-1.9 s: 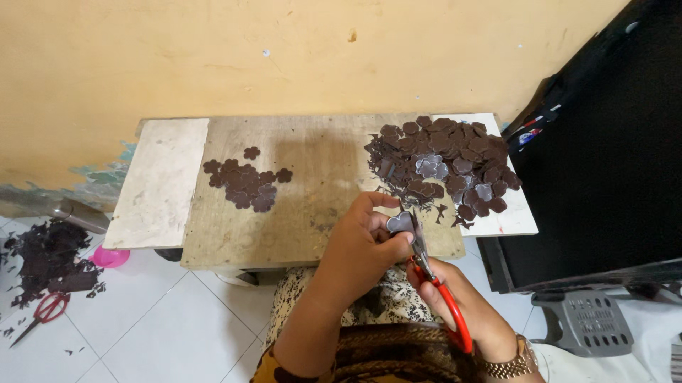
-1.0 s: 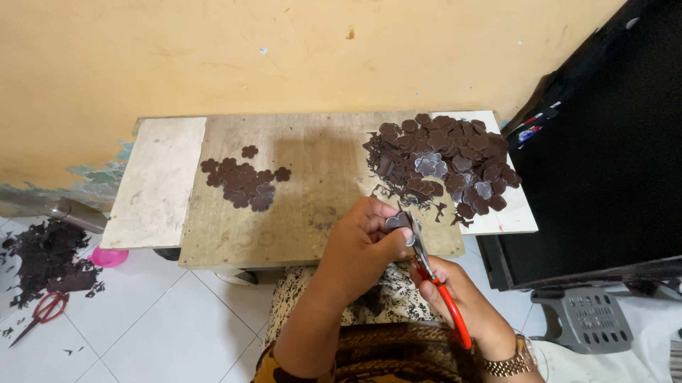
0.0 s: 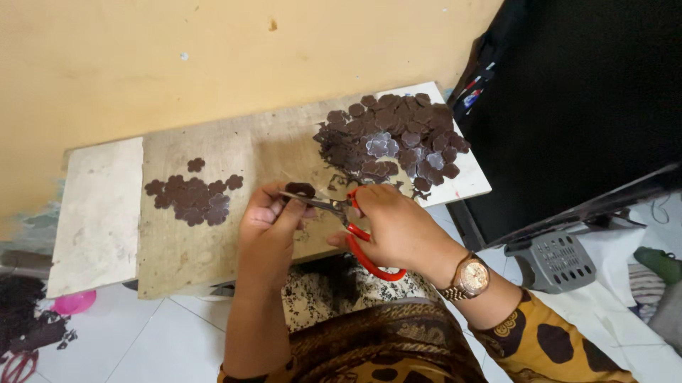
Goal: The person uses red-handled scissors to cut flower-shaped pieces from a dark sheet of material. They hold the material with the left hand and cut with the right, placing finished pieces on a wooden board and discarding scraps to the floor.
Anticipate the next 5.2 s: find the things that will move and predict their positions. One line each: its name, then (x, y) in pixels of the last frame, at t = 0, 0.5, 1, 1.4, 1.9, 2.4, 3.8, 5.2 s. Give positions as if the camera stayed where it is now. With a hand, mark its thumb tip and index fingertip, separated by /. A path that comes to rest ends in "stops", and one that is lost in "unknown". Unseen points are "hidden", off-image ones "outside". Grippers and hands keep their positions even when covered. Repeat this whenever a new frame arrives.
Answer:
red-handled scissors: (347, 220) (376, 233) (387, 243) (392, 247) (393, 248) (392, 244) (393, 246) (387, 228)
dark brown flower-shaped piece: (299, 191) (332, 190) (351, 206) (364, 215) (369, 218) (371, 214) (351, 212) (333, 207)
left hand: (299, 199)/(295, 189) (333, 197)/(331, 188) (355, 215)/(348, 208) (364, 220)/(361, 215) (368, 223)/(356, 221) (370, 220)/(358, 220) (358, 216)/(355, 210) (341, 217)/(339, 206)
right hand: (329, 244)/(357, 210) (358, 248)/(343, 228) (379, 254)/(373, 253) (387, 257)/(381, 264) (387, 255)/(381, 264) (385, 250)/(374, 255) (384, 252)/(395, 267) (361, 229)/(373, 231)

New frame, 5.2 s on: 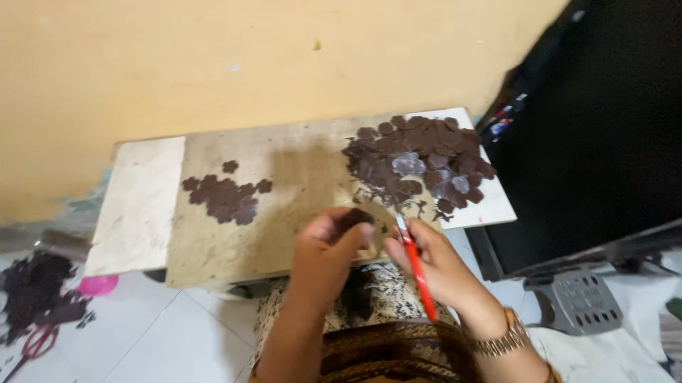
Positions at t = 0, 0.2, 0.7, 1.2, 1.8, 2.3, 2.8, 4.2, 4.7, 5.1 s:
red-handled scissors: (408, 245) (412, 266) (406, 264) (410, 263) (411, 269) (414, 270) (413, 269) (413, 268) (415, 271) (417, 276)
dark brown flower-shaped piece: (357, 219) (368, 219) (373, 222) (371, 222) (377, 228) (381, 230) (381, 229) (382, 222) (380, 224) (377, 228)
left hand: (364, 230)/(363, 219) (378, 228)/(375, 216) (380, 233)/(377, 214) (381, 231)/(376, 221) (386, 235)/(385, 233) (391, 236)/(387, 235) (390, 236)/(386, 235) (388, 233)/(377, 204) (386, 236)/(375, 207) (381, 238)/(364, 206)
right hand: (383, 244)/(394, 247) (398, 270)/(391, 277) (402, 271)/(394, 286) (404, 269)/(403, 289) (402, 274)/(399, 289) (405, 276)/(402, 288) (405, 277)/(402, 288) (406, 277)/(404, 291) (411, 277)/(408, 292) (408, 281)/(412, 295)

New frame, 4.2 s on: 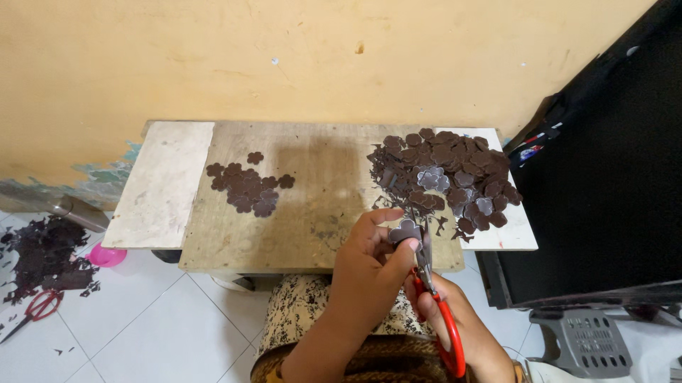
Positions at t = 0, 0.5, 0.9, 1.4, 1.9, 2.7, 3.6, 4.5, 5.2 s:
dark brown flower-shaped piece: (405, 233) (403, 235) (399, 238) (398, 242) (405, 243) (412, 248) (408, 248) (420, 251) (421, 253)
left hand: (411, 245)/(402, 214) (408, 247)/(400, 217) (402, 249)/(389, 214) (400, 252)/(383, 219) (411, 254)/(399, 235) (418, 259)/(409, 251) (415, 260)/(402, 240) (423, 262)/(419, 258) (421, 261)/(410, 256)
right hand: (422, 292)/(416, 306) (427, 293)/(419, 308) (422, 296)/(423, 312) (416, 301)/(420, 310) (422, 299)/(418, 307) (434, 302)/(422, 309) (433, 300)/(427, 311) (443, 297)/(419, 306) (436, 295)/(420, 301)

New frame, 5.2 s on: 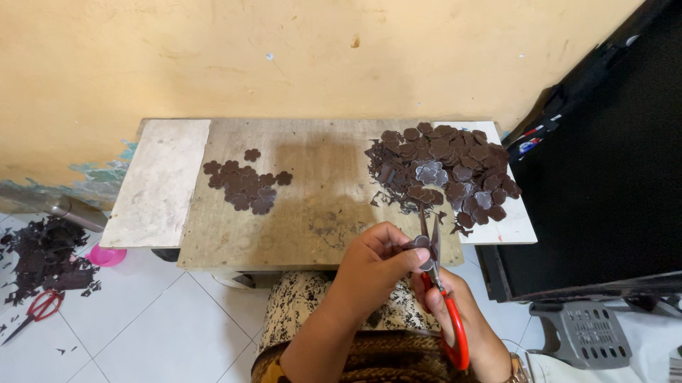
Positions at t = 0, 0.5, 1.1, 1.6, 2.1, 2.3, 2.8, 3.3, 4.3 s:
dark brown flower-shaped piece: (420, 248) (414, 243) (406, 239) (405, 240) (404, 239) (396, 238) (395, 233) (399, 235) (397, 229)
left hand: (420, 256)/(409, 251) (415, 251)/(413, 242) (411, 240)/(409, 248) (409, 241)/(408, 249) (409, 243)/(408, 249) (406, 241)/(405, 244) (404, 239)/(406, 240) (408, 248)/(407, 243) (405, 239)/(405, 235)
right hand: (435, 290)/(419, 296) (432, 284)/(423, 301) (430, 289)/(416, 301) (428, 287)/(417, 300) (427, 288)/(421, 303) (425, 289)/(420, 303) (424, 287)/(419, 303) (425, 290)/(420, 303) (422, 284)/(419, 300)

